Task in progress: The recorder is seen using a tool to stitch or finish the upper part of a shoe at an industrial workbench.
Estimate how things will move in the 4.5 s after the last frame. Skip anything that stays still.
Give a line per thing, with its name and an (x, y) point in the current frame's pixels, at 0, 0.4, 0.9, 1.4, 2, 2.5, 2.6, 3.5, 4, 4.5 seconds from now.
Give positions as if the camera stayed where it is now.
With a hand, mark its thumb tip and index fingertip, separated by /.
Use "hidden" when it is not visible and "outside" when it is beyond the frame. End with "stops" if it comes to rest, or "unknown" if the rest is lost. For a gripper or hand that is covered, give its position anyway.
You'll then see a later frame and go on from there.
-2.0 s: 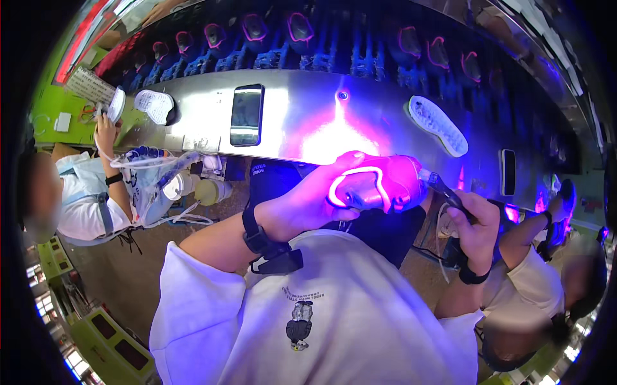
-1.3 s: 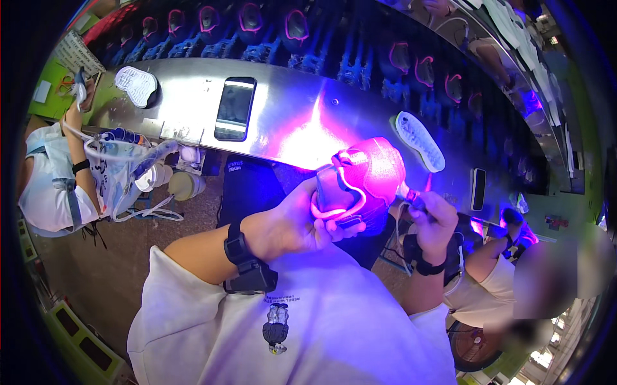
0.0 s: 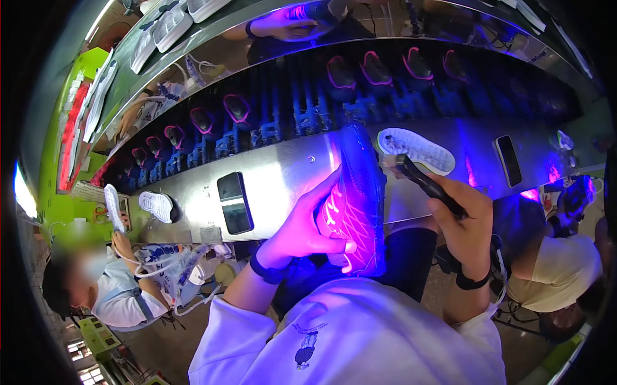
black-handled glue brush: (424, 183) (427, 198) (430, 215) (455, 234) (454, 219) (459, 209) (462, 209) (457, 205) (460, 200) (457, 196)
dark shoe upper with pink trim: (355, 204) (365, 214) (368, 227) (379, 207) (319, 206) (280, 110) (279, 101) (393, 70) stops
dark shoe upper with pink trim: (236, 108) (236, 108) (236, 108) (236, 108) (236, 108) (236, 108) (236, 108) (307, 85) (343, 76) (382, 198)
left hand: (352, 248)/(345, 169) (361, 266)/(354, 176) (365, 285)/(360, 194) (359, 247)/(355, 187) (294, 207)/(284, 184) (286, 88)/(273, 87) (284, 78)/(274, 80) (316, 72)/(296, 67) (358, 62)/(340, 58) (357, 217)/(374, 187)
right hand: (430, 202)/(432, 176) (432, 221)/(435, 195) (436, 234)/(438, 210) (449, 249)/(454, 229) (447, 237)/(448, 221) (454, 227)/(458, 205) (457, 229)/(462, 207) (452, 222)/(456, 204) (456, 220)/(459, 205) (456, 213)/(460, 195)

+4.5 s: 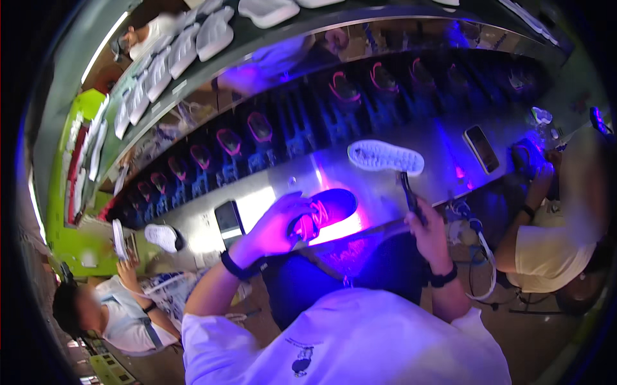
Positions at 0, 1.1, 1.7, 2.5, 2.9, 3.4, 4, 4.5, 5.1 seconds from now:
black-handled glue brush: (411, 198) (352, 213) (361, 230) (377, 253) (393, 260) (409, 241) (384, 204) (382, 206) (400, 215)
dark shoe upper with pink trim: (320, 212) (314, 251) (316, 251) (317, 249) (326, 243) (337, 223) (320, 191) (337, 231) (350, 243)
left hand: (308, 232)/(319, 203) (326, 283)/(321, 262) (327, 286)/(326, 266) (335, 276)/(329, 249) (358, 260)/(336, 229) (374, 228)/(340, 194) (322, 222)/(307, 172) (345, 267)/(327, 203) (355, 245)/(356, 218)
right hand: (411, 215)/(414, 196) (358, 222)/(353, 207) (362, 242)/(360, 225) (377, 265)/(370, 247) (393, 276)/(387, 256) (410, 255)/(411, 235) (379, 215)/(376, 198) (390, 224)/(380, 197) (403, 227)/(398, 207)

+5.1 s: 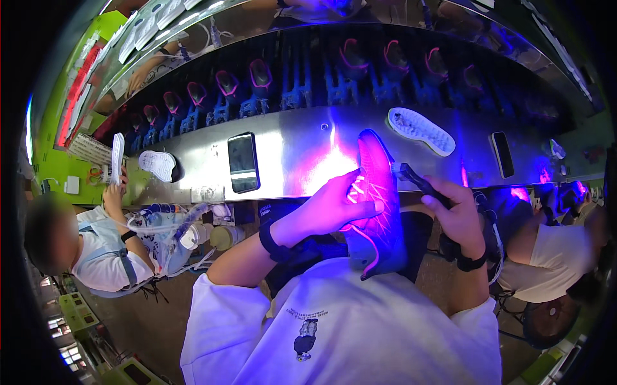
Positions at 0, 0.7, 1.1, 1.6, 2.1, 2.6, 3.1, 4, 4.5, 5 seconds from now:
black-handled glue brush: (424, 187) (419, 207) (436, 224) (441, 200) (429, 171) (437, 209) (406, 200) (445, 179) (444, 183) (458, 197)
dark shoe upper with pink trim: (374, 204) (360, 191) (364, 193) (365, 197) (364, 184) (380, 200) (342, 138) (342, 68) (326, 70) (405, 66)
dark shoe upper with pink trim: (260, 73) (260, 73) (260, 73) (260, 73) (260, 73) (260, 73) (260, 73) (260, 73) (260, 73) (390, 69)
left hand: (381, 207)/(381, 180) (356, 181)/(359, 174) (360, 172)/(362, 165) (336, 170)/(359, 176) (330, 178)/(369, 203) (353, 164)/(390, 183) (347, 127)/(343, 100) (346, 50)/(330, 39) (335, 60)/(318, 49) (372, 83)/(370, 69)
right hand: (425, 200)/(425, 179) (419, 219)/(412, 199) (437, 237)/(433, 216) (444, 217)/(441, 192) (430, 187)/(417, 158) (423, 215)/(423, 194) (405, 212)/(405, 191) (438, 196)/(439, 186) (438, 199)/(440, 187) (450, 209)/(453, 200)

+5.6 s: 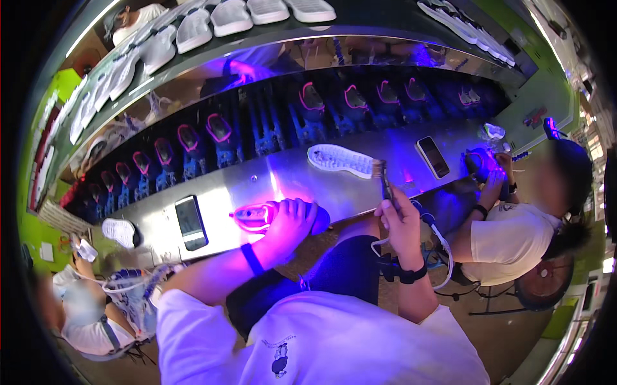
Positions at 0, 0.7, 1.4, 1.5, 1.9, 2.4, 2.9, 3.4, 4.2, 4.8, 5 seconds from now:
black-handled glue brush: (387, 189) (317, 210) (330, 237) (333, 250) (337, 246) (356, 252) (379, 249) (365, 197) (357, 195) (360, 226) (367, 237)
dark shoe upper with pink trim: (280, 218) (280, 246) (282, 246) (281, 247) (281, 246) (293, 241) (306, 221) (280, 186) (303, 223) (311, 228) (306, 227)
left hand: (302, 224)/(300, 195) (292, 276)/(288, 253) (295, 279)/(295, 257) (294, 278)/(295, 256) (298, 273)/(295, 245) (315, 261)/(306, 225) (338, 235)/(319, 194) (319, 209)/(287, 155) (316, 260)/(307, 197) (314, 228)/(316, 211) (308, 226)/(308, 216)
right hand: (384, 204)/(388, 183) (322, 218)/(317, 204) (331, 248)/(330, 233) (338, 263)/(335, 248) (341, 255)/(334, 241) (357, 265)/(350, 248) (376, 261)/(377, 240) (363, 208)/(360, 187) (361, 211)/(354, 186) (362, 240)/(357, 222) (365, 247)/(359, 231)

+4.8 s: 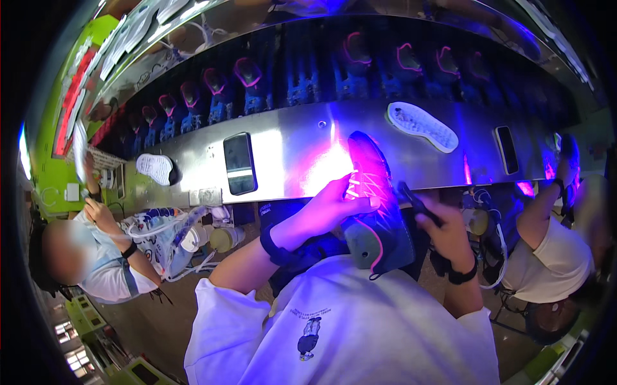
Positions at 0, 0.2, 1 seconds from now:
black-handled glue brush: (419, 205) (424, 219) (445, 231)
left hand: (377, 202)/(377, 179) (369, 198)/(368, 183) (357, 179)/(363, 174)
right hand: (418, 221)/(417, 200) (420, 229)/(417, 209) (440, 245)/(441, 222)

